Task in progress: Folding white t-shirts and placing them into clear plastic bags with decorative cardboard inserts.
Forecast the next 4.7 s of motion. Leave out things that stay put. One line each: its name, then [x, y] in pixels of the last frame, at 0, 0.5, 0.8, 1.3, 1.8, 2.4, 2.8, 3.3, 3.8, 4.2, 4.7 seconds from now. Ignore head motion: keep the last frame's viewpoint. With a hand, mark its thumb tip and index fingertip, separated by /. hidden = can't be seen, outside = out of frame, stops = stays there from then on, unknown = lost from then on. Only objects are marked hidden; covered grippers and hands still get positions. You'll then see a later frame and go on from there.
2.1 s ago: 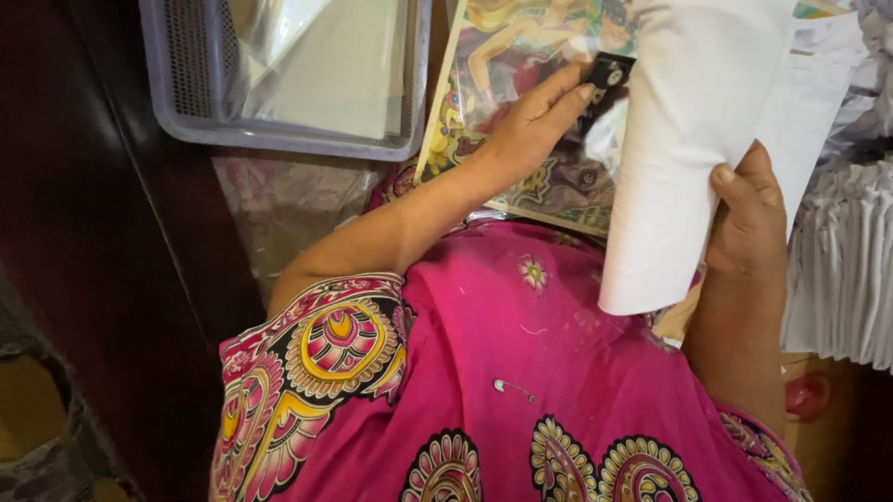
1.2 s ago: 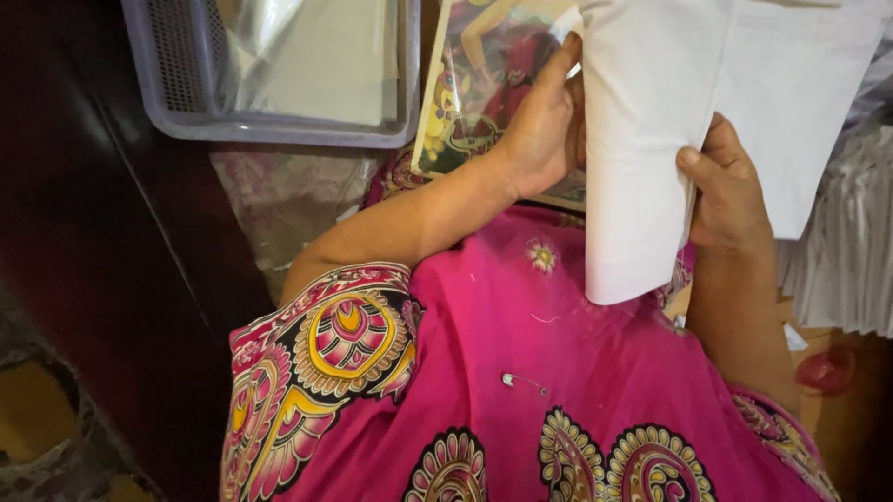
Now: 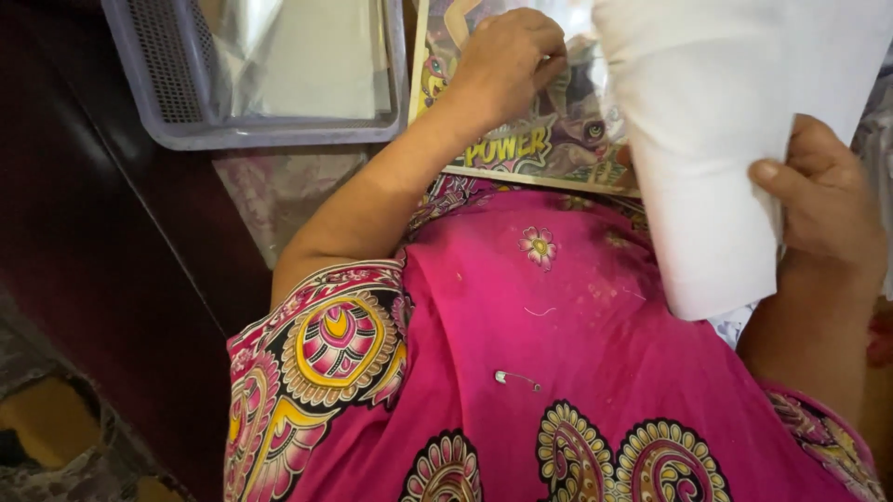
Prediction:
folded white t-shirt: [705, 139] [641, 140] [624, 160] [626, 113] [618, 81] [579, 58] [589, 55] [571, 56] [585, 49] [576, 53] [576, 60]
clear plastic bag: [565, 63] [552, 43] [570, 33] [599, 27] [578, 28] [504, 4] outside [511, 2] outside outside outside
left hand: [563, 60]/[549, 64] [573, 15]/[558, 16] [592, 30]/[578, 26] [604, 55]/[602, 34] [551, 93]/[554, 97] [511, 97]/[506, 111] [484, 73]/[502, 71] [486, 101]/[489, 56] [486, 111]/[502, 77] [498, 110]/[492, 65] [488, 101]/[489, 59]
right hand: [754, 171]/[761, 124] [683, 135]/[675, 108] [652, 147]/[638, 116] [656, 117]/[653, 87] [653, 91]/[653, 62] [626, 84]/[633, 36] [656, 62]/[669, 13] [647, 96]/[653, 61] [514, 25]/outside [511, 81]/[527, 6] [665, 97]/[706, 32]

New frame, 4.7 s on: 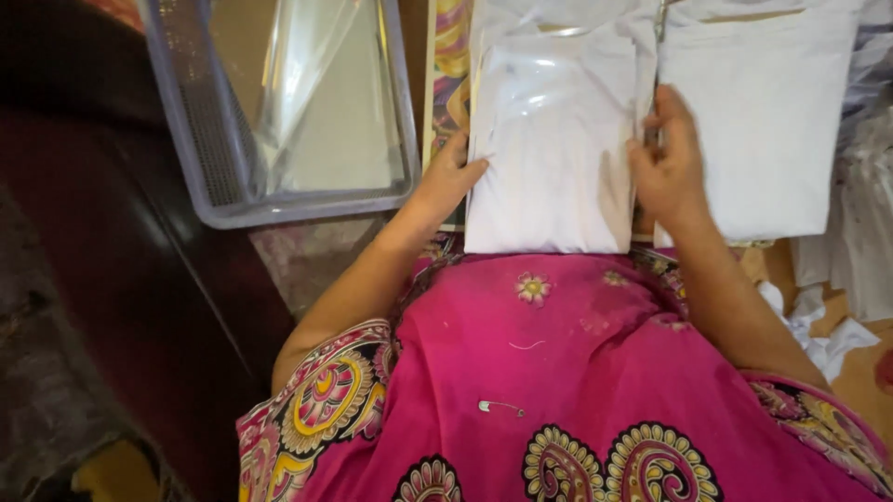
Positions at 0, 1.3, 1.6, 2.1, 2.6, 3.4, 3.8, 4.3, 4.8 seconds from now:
folded white t-shirt: [555, 123] [550, 128] [551, 126] [554, 125] [566, 43] [570, 93] [572, 92] [575, 97] [577, 102]
clear plastic bag: [561, 91] [554, 108] [555, 109] [556, 121] [566, 66] [571, 107] [578, 106] [579, 110] [580, 114]
left hand: [484, 161]/[482, 127] [479, 176]/[477, 164] [461, 158]/[474, 159] [471, 164]/[474, 175] [483, 90]/[494, 104] [474, 172]/[511, 146] [482, 153]/[517, 127] [496, 154]/[519, 131] [496, 163]/[517, 133]
right hand: [635, 146]/[659, 94] [634, 161]/[634, 171] [631, 165]/[628, 167] [612, 185]/[608, 190] [646, 105]/[645, 114] [595, 158]/[588, 145] [542, 165]/[532, 164] [530, 180]/[528, 172] [577, 217]/[584, 215]

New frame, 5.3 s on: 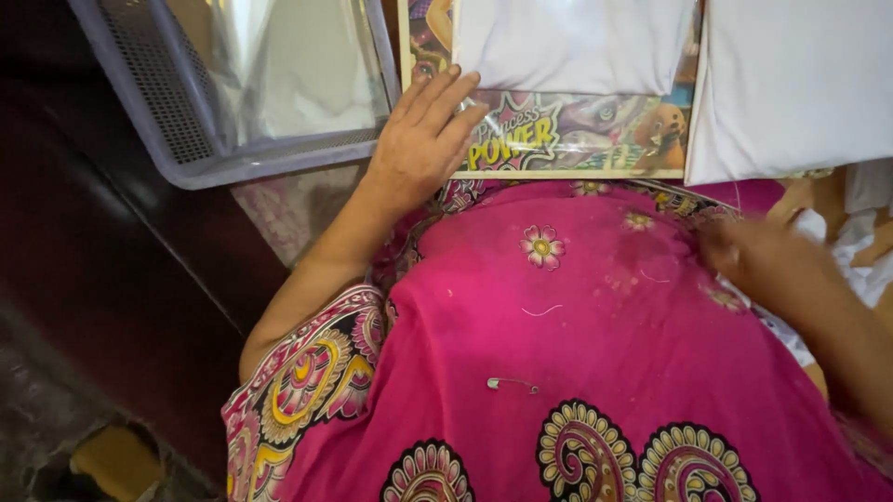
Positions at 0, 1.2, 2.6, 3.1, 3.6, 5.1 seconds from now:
folded white t-shirt: [572, 35] [556, 57] [511, 27] outside hidden hidden
clear plastic bag: [572, 49] [556, 57] [511, 27] outside hidden hidden
stack of clear plastic bags: [296, 59] [296, 59] [296, 59] [296, 59] [296, 59] outside
left hand: [472, 129]/[482, 111] [455, 102]/[442, 85] [415, 81]/[409, 66] outside outside [210, 43]/outside
right hand: [719, 257]/[702, 234] [638, 119]/[645, 96] [618, 157]/[601, 146] [614, 164]/[595, 154] [629, 159]/[612, 151] [636, 141]/[622, 139]

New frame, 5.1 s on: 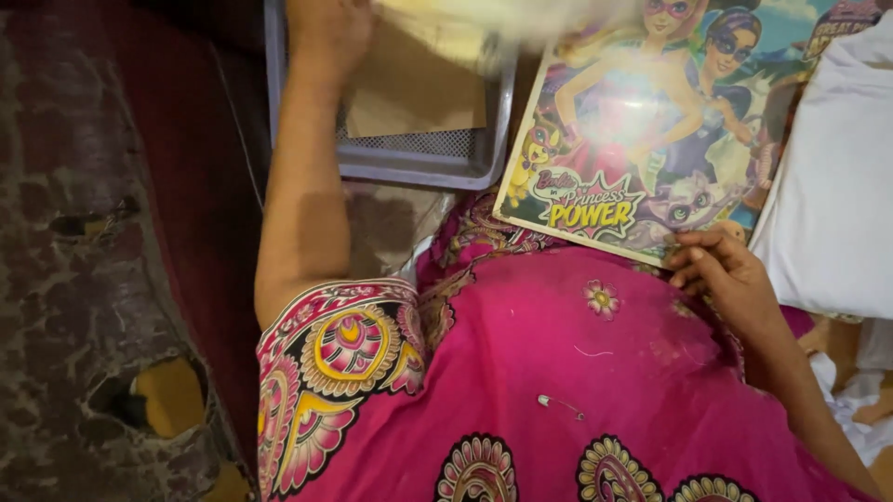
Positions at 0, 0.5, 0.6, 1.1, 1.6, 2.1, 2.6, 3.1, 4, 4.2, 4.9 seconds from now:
clear plastic bag: hidden hidden [410, 52] [405, 42] [683, 148] [700, 168] [695, 166] [767, 171] [687, 151] [692, 161] [686, 135]
stack of clear plastic bags: [440, 21] [410, 52] [421, 55] stops
left hand: [355, 63]/[373, 11] [436, 96]/[439, 95] [463, 80]/[442, 57] [409, 23]/[418, 24] [621, 214]/[617, 185] [637, 201]/[645, 167] [649, 178]/[642, 168] [684, 247]/[712, 218] [640, 186]/[645, 163] [636, 197]/[644, 176] [638, 207]/[642, 188]
right hand: [694, 248]/[680, 243] [694, 251]/[679, 243] [694, 252]/[679, 243] [690, 248]/[677, 241] [660, 292]/[643, 279] [652, 251]/[665, 205] [653, 247]/[658, 221] [799, 158]/[811, 159] [641, 253]/[647, 220] [644, 248]/[650, 222] outside

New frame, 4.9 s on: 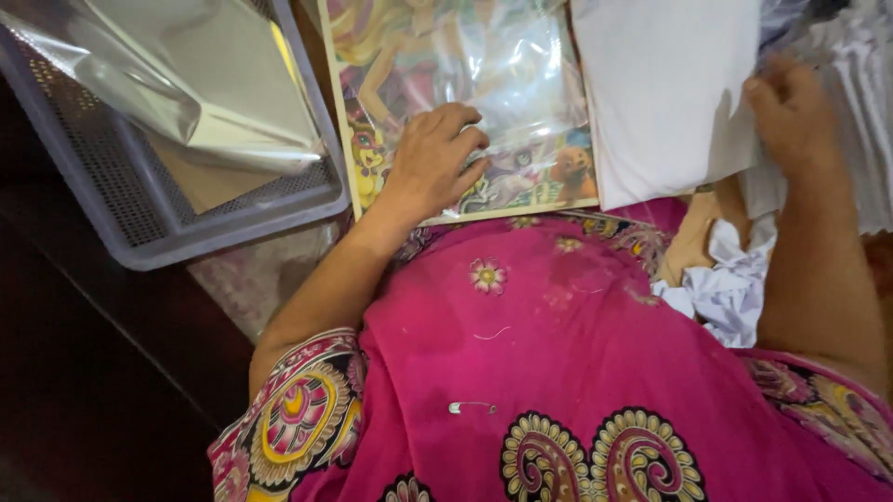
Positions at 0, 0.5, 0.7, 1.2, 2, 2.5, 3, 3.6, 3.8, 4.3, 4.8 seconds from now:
folded white t-shirt: [667, 81] [667, 81] [661, 88] [607, 102] [391, 141] [429, 144] [488, 190] [473, 214] [472, 188] [461, 162] [509, 125]
clear plastic bag: [495, 84] [495, 84] [495, 84] [495, 84] [495, 84] [495, 84] [456, 78] [451, 73] [453, 72] [469, 74] [518, 62]
left hand: [486, 162]/[479, 143] [484, 163]/[476, 146] [484, 163]/[476, 147] [494, 172]/[490, 132] [511, 162]/[492, 91] [482, 135]/[494, 116] [481, 126]/[475, 103] [445, 45]/[444, 50] [459, 67]/[449, 65] [533, 110]/[531, 98] [476, 139]/[488, 140]
right hand: [758, 82]/[767, 66] [756, 68]/[780, 67] [747, 80]/[756, 72] [806, 57]/[811, 11] [558, 99]/[550, 66] [604, 99]/[599, 68] [658, 146]/[651, 130] [606, 163]/[595, 156] [606, 140]/[593, 112] [585, 120]/[575, 102] [604, 102]/[627, 94]

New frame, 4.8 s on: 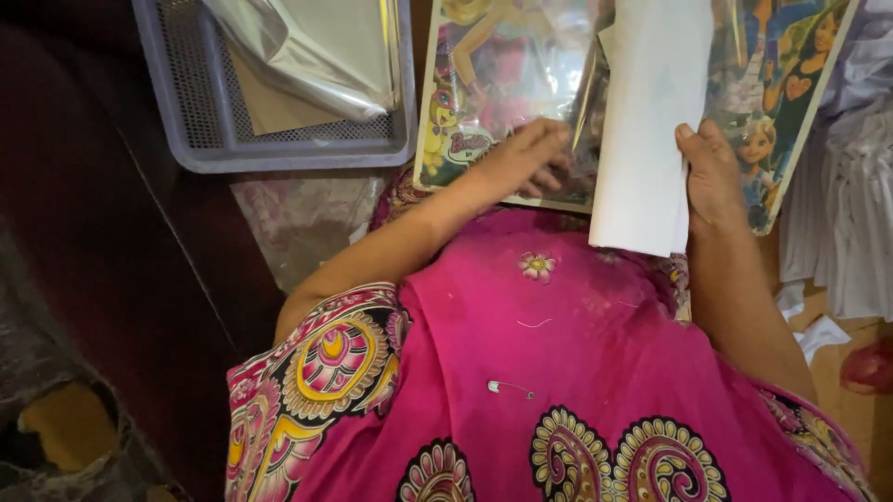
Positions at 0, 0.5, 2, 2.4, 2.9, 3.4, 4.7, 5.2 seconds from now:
folded white t-shirt: [652, 114] [631, 103] [609, 103] [606, 102] [604, 97] [568, 111] [590, 44] [595, 71]
clear plastic bag: [621, 70] [617, 64] [619, 58] [624, 62] [630, 66] [588, 93] [597, 62] [607, 89]
left hand: [564, 134]/[568, 139] [546, 135]/[544, 146] [518, 139]/[527, 138] [527, 141]/[533, 122] [508, 135]/[515, 107] [468, 149]/[480, 152] [497, 150]/[486, 138] [485, 141]/[539, 118]
right hand: [685, 132]/[706, 130] [671, 113]/[665, 115] [555, 92]/[570, 25] [539, 113]/[556, 49] [673, 149]/[700, 109] [638, 174]/[633, 178] [686, 148]/[685, 127] [612, 134]/[605, 131]

